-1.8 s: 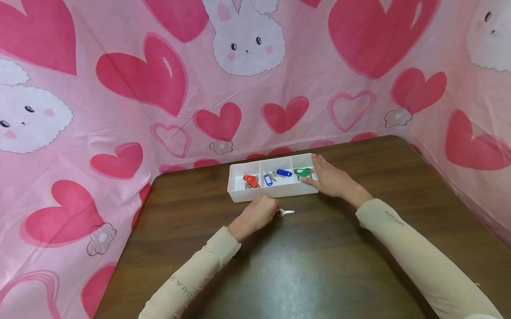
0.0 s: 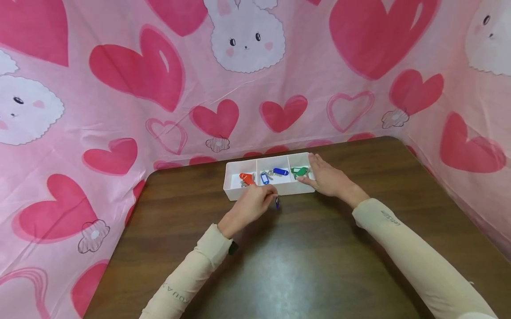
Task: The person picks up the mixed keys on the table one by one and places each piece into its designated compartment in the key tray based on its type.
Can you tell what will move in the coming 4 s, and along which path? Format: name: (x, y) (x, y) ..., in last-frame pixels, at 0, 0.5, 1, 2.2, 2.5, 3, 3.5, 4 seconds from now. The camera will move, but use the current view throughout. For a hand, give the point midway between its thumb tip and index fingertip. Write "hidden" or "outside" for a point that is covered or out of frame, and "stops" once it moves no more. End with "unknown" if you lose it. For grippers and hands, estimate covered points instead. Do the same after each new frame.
key with blue tag: (277, 203) (277, 188) (271, 173) (269, 158) (271, 159) (270, 160) (272, 166) (277, 179)
left hand: (278, 198) (276, 181) (272, 166) (268, 149) (269, 150) (269, 152) (271, 158) (269, 161)

